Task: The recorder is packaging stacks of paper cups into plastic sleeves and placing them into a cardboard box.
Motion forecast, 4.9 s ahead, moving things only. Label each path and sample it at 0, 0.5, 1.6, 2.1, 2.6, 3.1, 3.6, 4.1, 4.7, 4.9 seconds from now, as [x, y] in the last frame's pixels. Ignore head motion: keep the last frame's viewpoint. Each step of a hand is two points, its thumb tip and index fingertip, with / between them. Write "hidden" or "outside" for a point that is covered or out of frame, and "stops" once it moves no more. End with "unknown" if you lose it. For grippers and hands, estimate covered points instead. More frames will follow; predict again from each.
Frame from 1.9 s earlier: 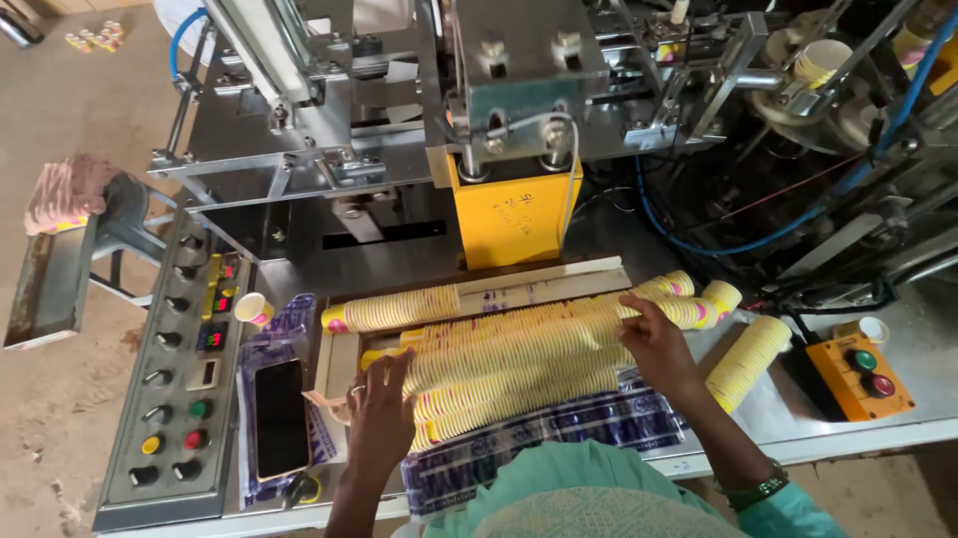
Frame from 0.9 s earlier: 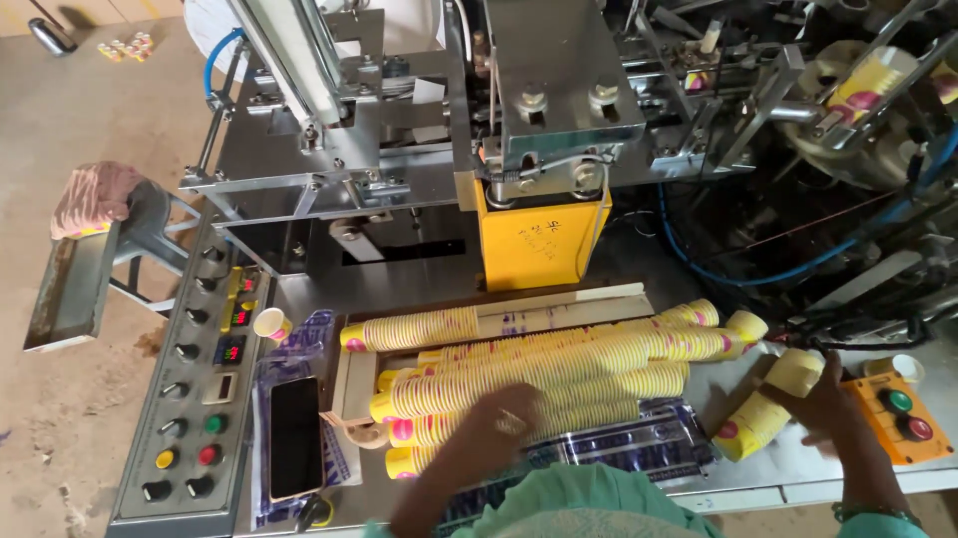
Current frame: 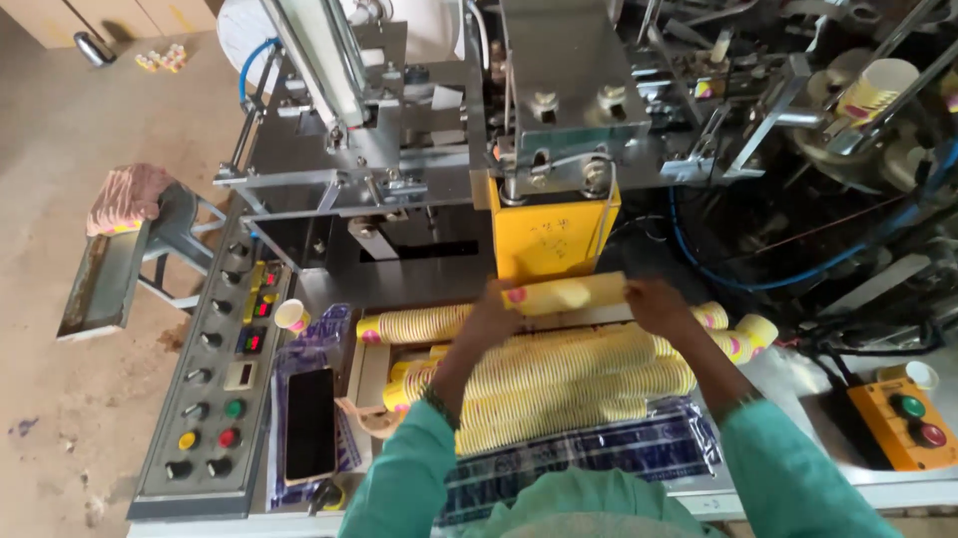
short stack of yellow paper cups: [566, 294] [543, 309] [543, 313] [591, 311] stops
medium stack of yellow paper cups: [419, 324] [419, 324] [429, 319] [435, 325] [448, 324] stops
clear plastic sleeve with purple print: hidden hidden hidden hidden [570, 461] [569, 472] [550, 415] [693, 451] [851, 454] [868, 437]
left hand: [518, 311]/[506, 285] [496, 310]/[500, 299] [530, 318]/[520, 294] [522, 317]/[514, 298] [515, 513]/[516, 478] [556, 514]/[530, 460] [458, 449]/[452, 426] [645, 495]/[635, 432] [624, 505]/[642, 464] [625, 500]/[639, 456]
right hand: [626, 288]/[626, 293] [587, 312]/[596, 310] [531, 331]/[531, 295] [560, 314]/[558, 303] [642, 487]/[640, 461] [622, 478]/[636, 473] [655, 384]/[652, 368] [717, 422]/[723, 403] [903, 360]/[896, 354] [843, 372]/[859, 356]

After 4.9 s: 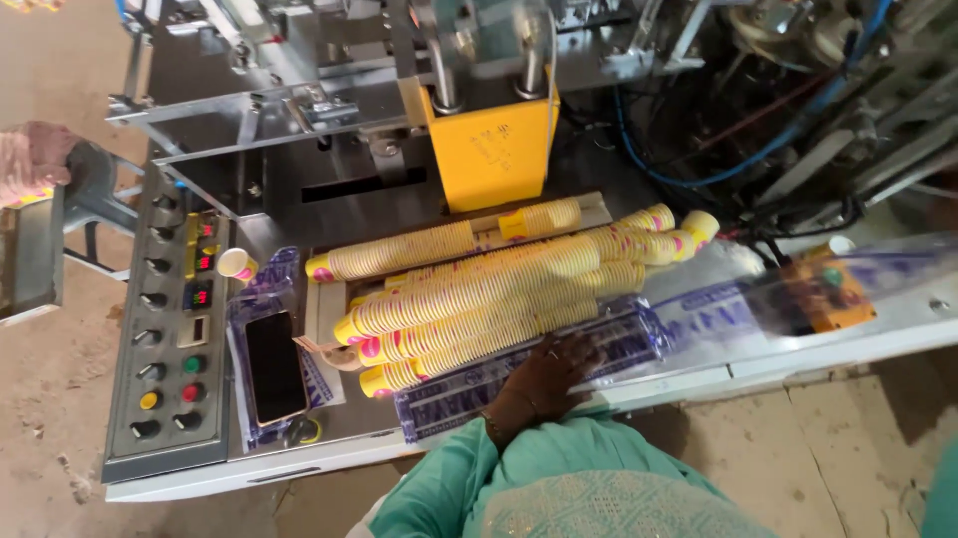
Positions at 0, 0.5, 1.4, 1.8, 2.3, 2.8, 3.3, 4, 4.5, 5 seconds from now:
medium stack of yellow paper cups: [391, 251] [391, 251] [391, 251] [391, 251] [391, 251] [391, 251] [391, 251] [411, 270] [443, 292] [473, 383]
clear plastic sleeve with purple print: [801, 296] [724, 374] [656, 320] [599, 212] [559, 254] [550, 370] [486, 398] [413, 372] [368, 405] [375, 348]
left hand: [589, 397]/[598, 355] [607, 395]/[618, 348] [572, 294]/[581, 290] [562, 352]/[559, 320] [411, 344]/[419, 339] [489, 357]/[474, 364] [451, 329]/[455, 323] [362, 297]/[351, 297] [383, 314]/[388, 305] [324, 243]/[317, 218]
right hand: [778, 238]/[792, 221] [687, 336]/[696, 343] [665, 274]/[648, 272] [608, 186]/[616, 169] [737, 171]/[755, 173] [487, 343]/[502, 335] [475, 367]/[486, 362] [478, 256]/[479, 232] [514, 320]/[522, 283] [430, 345]/[402, 252]

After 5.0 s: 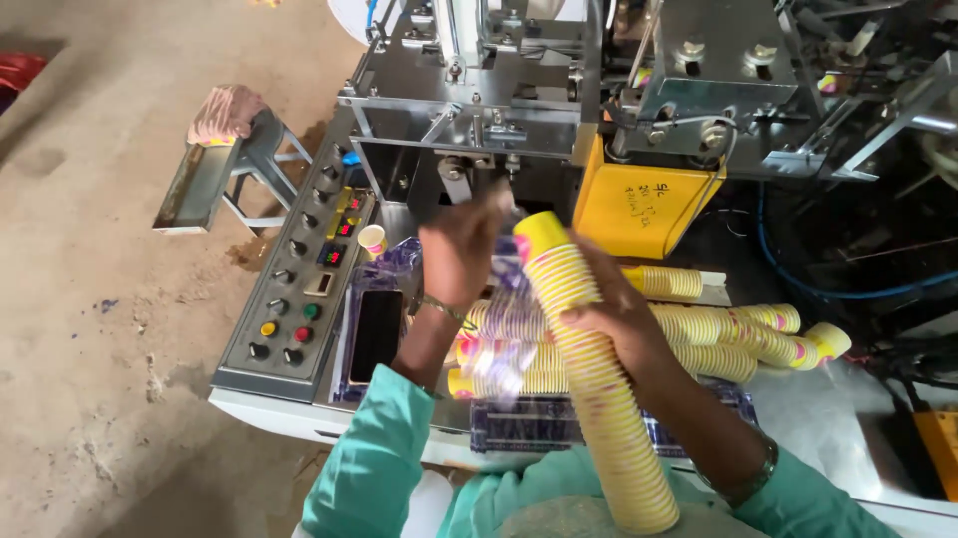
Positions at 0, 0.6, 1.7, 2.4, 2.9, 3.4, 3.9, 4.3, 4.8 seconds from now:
medium stack of yellow paper cups: [593, 366] [606, 399] [624, 344] [505, 371] [510, 371] [513, 373] [516, 375] [523, 375] [527, 377]
clear plastic sleeve with purple print: [506, 314] [526, 260] [633, 312] [498, 359] [503, 361] [506, 361] [509, 363] [516, 363] [520, 364]
left hand: [504, 213]/[508, 191] [569, 308]/[579, 288] [622, 356]/[612, 260] [409, 245]/[421, 254] [420, 249]/[428, 261] [426, 250]/[433, 259] [423, 245]/[435, 258] [426, 240]/[442, 256] [434, 242]/[447, 257]
right hand: [570, 319]/[565, 239] [585, 340]/[579, 285] [627, 300]/[651, 251] [631, 448]/[614, 428] [622, 482]/[596, 453] [613, 473]/[584, 439] [613, 459]/[576, 428] [610, 442]/[575, 412] [596, 423]/[564, 389]

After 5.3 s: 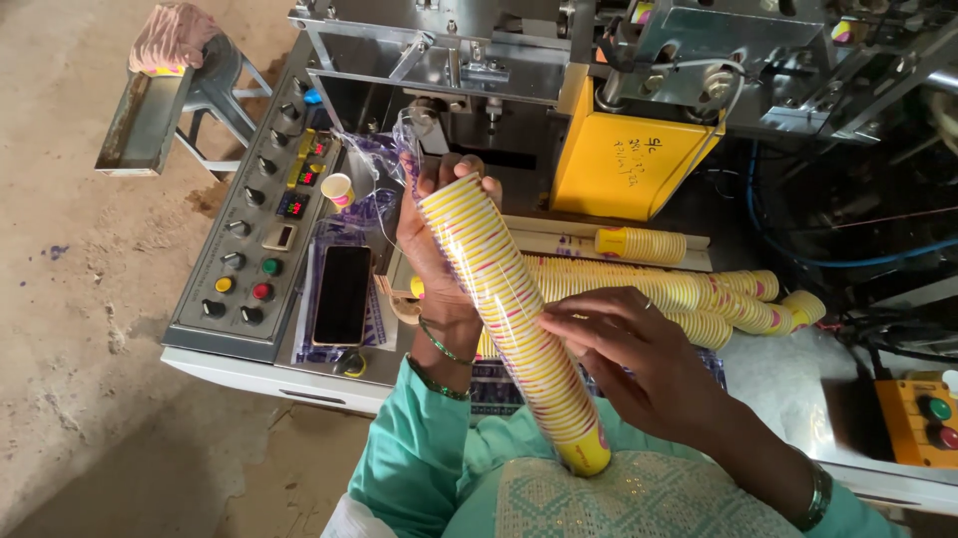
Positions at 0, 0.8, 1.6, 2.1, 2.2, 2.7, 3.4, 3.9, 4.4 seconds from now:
medium stack of yellow paper cups: [512, 321] [521, 329] [529, 341] [532, 351] [533, 349] [540, 352] [574, 238] [708, 292] [644, 251]
clear plastic sleeve with purple print: [504, 308] [512, 311] [519, 318] [522, 323] [524, 321] [532, 324] [587, 210] [701, 256] [643, 225]
left hand: [416, 171]/[426, 194] [428, 168]/[434, 192] [422, 156]/[447, 206] [425, 150]/[458, 212] [425, 148]/[459, 210] [452, 151]/[479, 215] [642, 147]/[637, 103] [656, 167]/[674, 145] [652, 199]/[652, 181]
right hand: [581, 352]/[546, 316] [578, 333]/[543, 295] [570, 311]/[544, 272] [578, 301]/[542, 256] [577, 297]/[544, 252] [587, 286]/[557, 241] [691, 112]/[682, 79] [805, 112]/[789, 97] [695, 202]/[690, 192]

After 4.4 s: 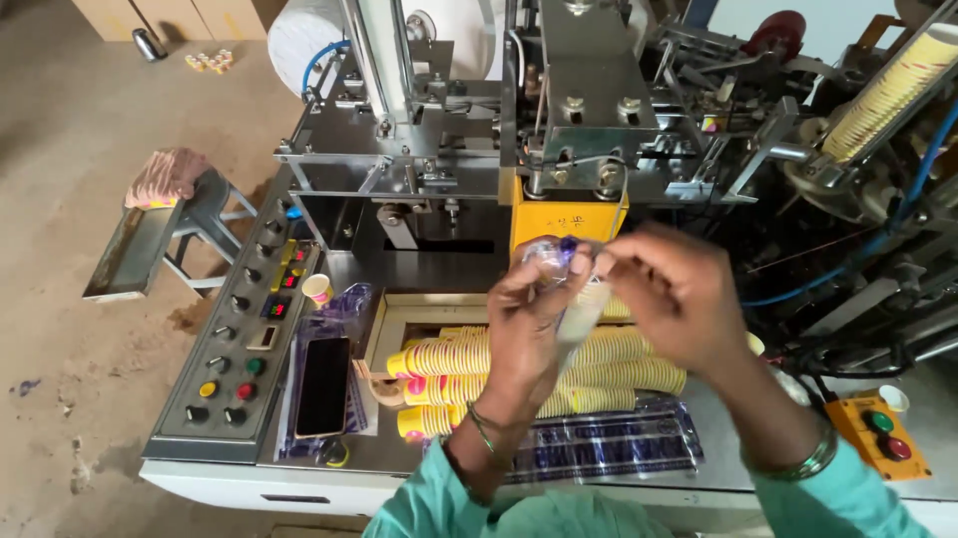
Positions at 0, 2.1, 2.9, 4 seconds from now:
long stack of yellow paper cups: [576, 353] [576, 353] [544, 370] [555, 311]
short stack of yellow paper cups: [611, 308] [611, 308] [611, 308] [424, 298]
left hand: [578, 274]/[576, 260] [279, 459]/[263, 445] [424, 378]/[444, 336] [524, 299]/[527, 291]
right hand: [613, 274]/[608, 266] [647, 293]/[649, 281] [629, 342]/[639, 316] [554, 322]/[551, 290]

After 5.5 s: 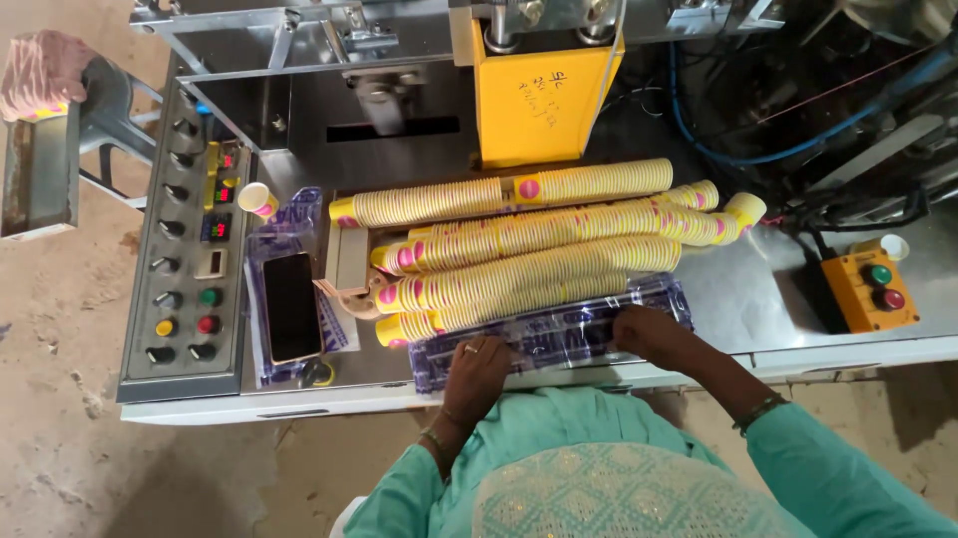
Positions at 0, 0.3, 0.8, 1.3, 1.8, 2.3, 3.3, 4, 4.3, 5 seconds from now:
clear plastic sleeve with purple print: [554, 332] [550, 335] [554, 331] [441, 284] [524, 319] [447, 311] [451, 291] [456, 284] [458, 284] [493, 220]
left hand: [508, 367]/[509, 360] [529, 350]/[524, 336] [477, 353]/[471, 338] [364, 347]/[368, 315] [525, 328]/[503, 332] [517, 312]/[513, 296] [393, 244]/[398, 235] [404, 237]/[411, 230] [426, 229]/[428, 216] [479, 212]/[448, 103]
right hand: [615, 347]/[621, 339] [579, 352]/[583, 318] [640, 314]/[651, 285] [636, 317]/[667, 284] [568, 309]/[573, 298] [543, 304]/[553, 305] [532, 217]/[526, 184] [498, 217]/[495, 187] [501, 201]/[502, 179] [507, 207]/[509, 174]

